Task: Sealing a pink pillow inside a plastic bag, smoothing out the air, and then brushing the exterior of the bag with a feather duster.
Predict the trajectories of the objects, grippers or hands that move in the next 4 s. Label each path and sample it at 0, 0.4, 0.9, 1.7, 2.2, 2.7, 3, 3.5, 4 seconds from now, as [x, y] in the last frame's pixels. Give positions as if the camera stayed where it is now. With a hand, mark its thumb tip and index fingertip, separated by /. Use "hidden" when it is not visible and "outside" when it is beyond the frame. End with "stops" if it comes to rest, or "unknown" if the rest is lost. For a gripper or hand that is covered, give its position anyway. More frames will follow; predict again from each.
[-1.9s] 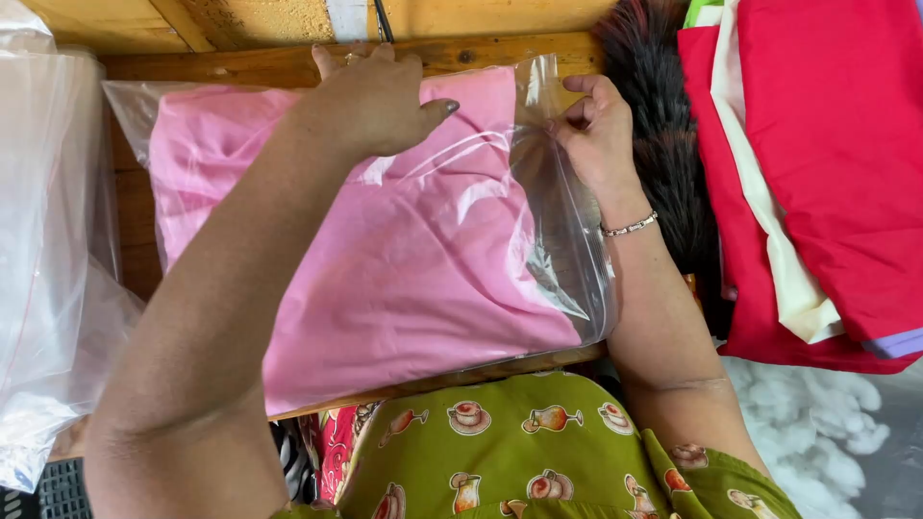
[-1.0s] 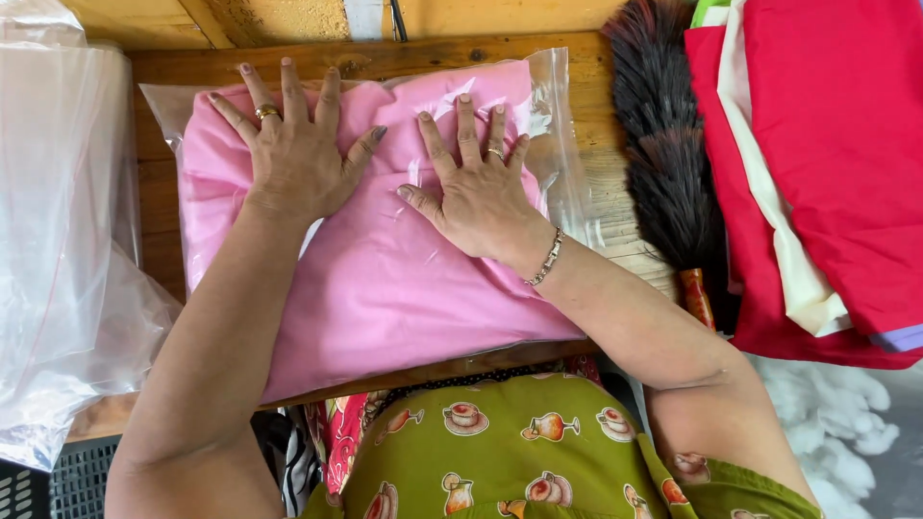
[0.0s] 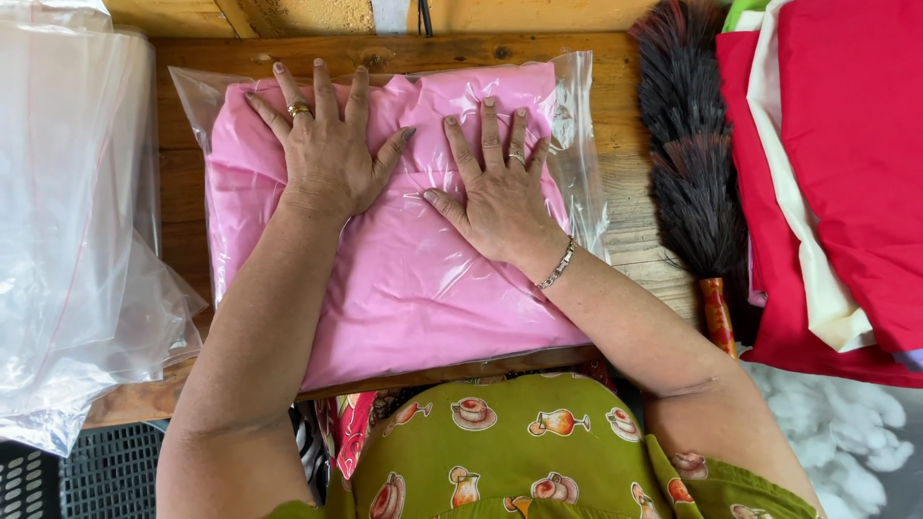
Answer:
left hand: [412, 127]/[362, 62] [423, 134]/[369, 67] [408, 108]/[347, 34] [478, 196]/[473, 130] [475, 212]/[469, 139] [573, 149]/[568, 99] [562, 154]/[563, 105] [560, 155]/[563, 106] [558, 163]/[562, 109]
right hand: [424, 195]/[448, 117] [397, 351]/[387, 253] [409, 340]/[397, 255] [471, 289]/[487, 206] [470, 287]/[485, 206] [473, 284]/[494, 208] [497, 293]/[490, 219] [589, 107]/[596, 95] [578, 74]/[576, 72]

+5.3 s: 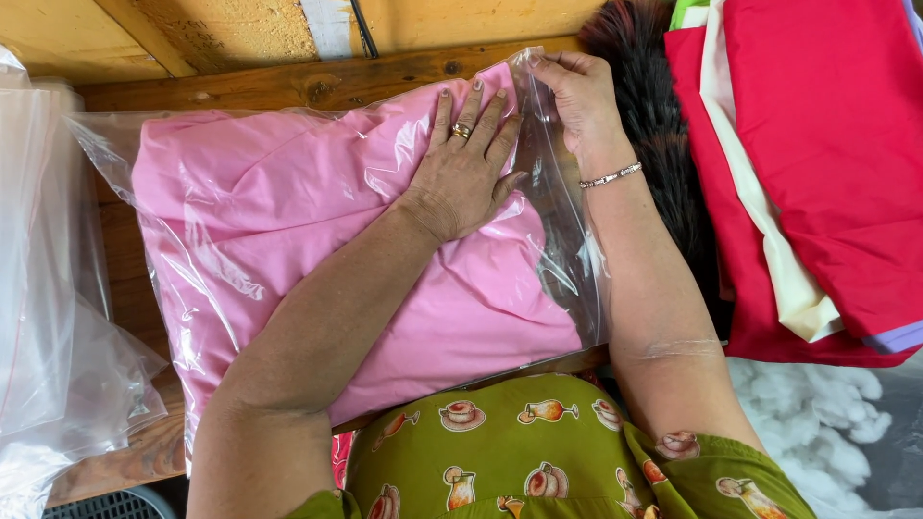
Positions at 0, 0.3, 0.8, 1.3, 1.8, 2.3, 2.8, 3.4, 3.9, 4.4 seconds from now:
left hand: [528, 177]/[520, 115] [527, 175]/[519, 112] [526, 175]/[518, 113] [527, 176]/[517, 112] [529, 177]/[517, 114] [529, 178]/[518, 115] [530, 179]/[519, 116] [531, 180]/[517, 116] [530, 181]/[519, 117] [494, 78]/[502, 45]
right hand: [520, 63]/[527, 62] [517, 64]/[526, 58] [524, 64]/[528, 63] [522, 64]/[528, 59] [530, 64]/[528, 72] [527, 62]/[524, 64] [511, 64]/[522, 62] [521, 58]/[524, 67] [517, 74]/[528, 72] [496, 88]/[515, 98]

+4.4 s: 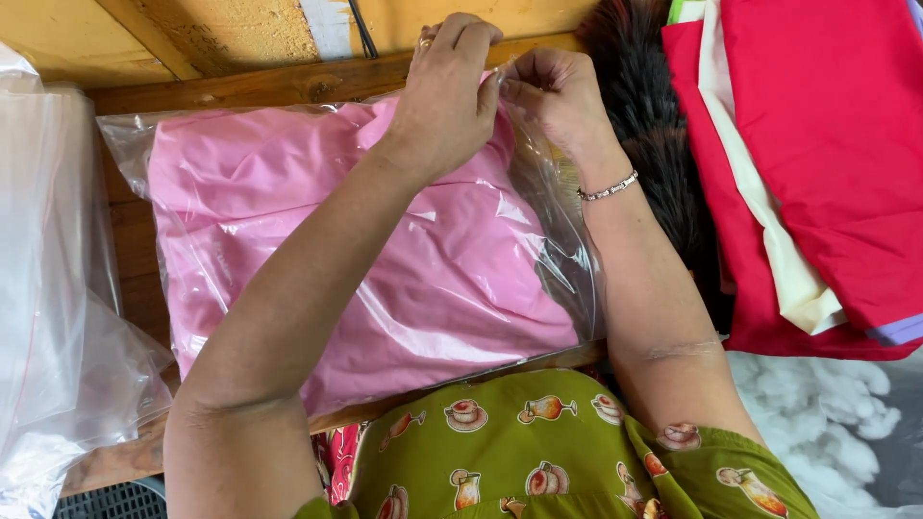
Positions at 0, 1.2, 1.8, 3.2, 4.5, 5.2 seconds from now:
left hand: [491, 74]/[497, 42] [499, 93]/[488, 96] [496, 92]/[485, 98] [488, 61]/[481, 65] [497, 56]/[492, 57] [479, 44]/[482, 41]
right hand: [494, 85]/[512, 94] [501, 118]/[507, 112] [509, 124]/[524, 120] [528, 124]/[537, 128] [537, 134]/[540, 136] [538, 129]/[536, 138]

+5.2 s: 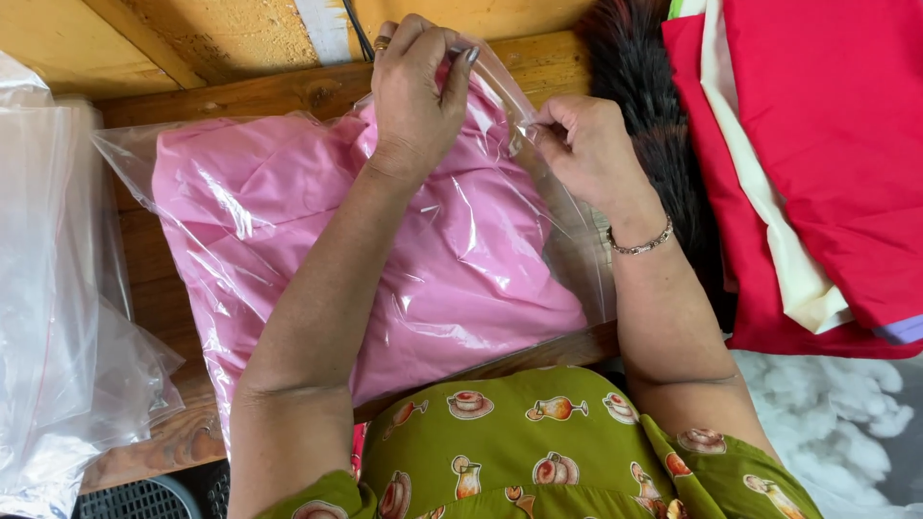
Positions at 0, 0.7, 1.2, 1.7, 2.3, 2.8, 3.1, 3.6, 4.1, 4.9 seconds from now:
pink pillow in clear plastic zip bag: [375, 242] [372, 238] [367, 238] [365, 236] [362, 232] [363, 229] [362, 228] [360, 227] [359, 231] [352, 228]
left hand: [471, 49]/[473, 46] [459, 48]/[464, 46] [515, 129]/[518, 136] [489, 148]/[510, 123] [501, 149]/[517, 111] [497, 150]/[521, 117] [497, 153]/[522, 118] [503, 148]/[523, 121] [493, 150]/[518, 114] [528, 151]/[549, 135]
right hand: [532, 131]/[531, 141] [538, 151]/[529, 147] [537, 143]/[561, 156] [530, 134]/[525, 140] [522, 136]/[519, 138] [540, 151]/[541, 158] [537, 152]/[536, 159] [526, 137]/[536, 149] [541, 183]/[552, 191] [544, 162]/[543, 168]

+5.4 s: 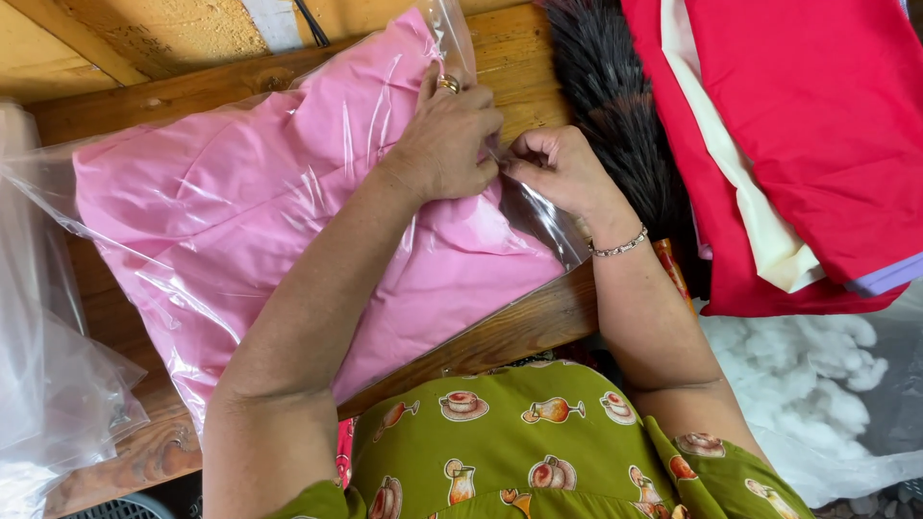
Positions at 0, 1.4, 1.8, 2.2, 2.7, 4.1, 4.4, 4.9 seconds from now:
pink pillow in clear plastic zip bag: [320, 216] [320, 212] [319, 212] [305, 209] [295, 210] [326, 221] stops
left hand: [493, 162]/[491, 149] [496, 168]/[487, 164] [497, 162]/[482, 159] [468, 143]/[440, 137] [455, 123]/[438, 121] [470, 128]/[441, 65] stops
right hand: [505, 169]/[516, 178] [512, 177]/[513, 181] [517, 187]/[518, 194] [530, 200]/[551, 214] [580, 222]/[577, 237] [497, 131]/[511, 117] [504, 126]/[522, 144] [528, 166]/[533, 177]

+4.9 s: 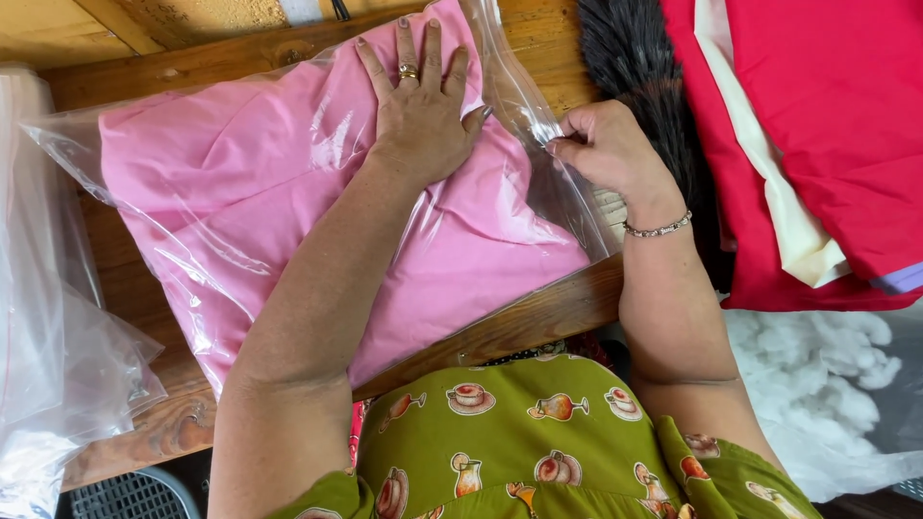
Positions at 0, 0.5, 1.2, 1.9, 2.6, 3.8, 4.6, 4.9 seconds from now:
right hand: [551, 150]/[556, 161] [545, 147]/[545, 150] [541, 142]/[538, 149] [564, 170]/[576, 190] [558, 158]/[554, 168] [578, 199]/[595, 214] [588, 229]/[611, 247] [593, 225]/[621, 247]

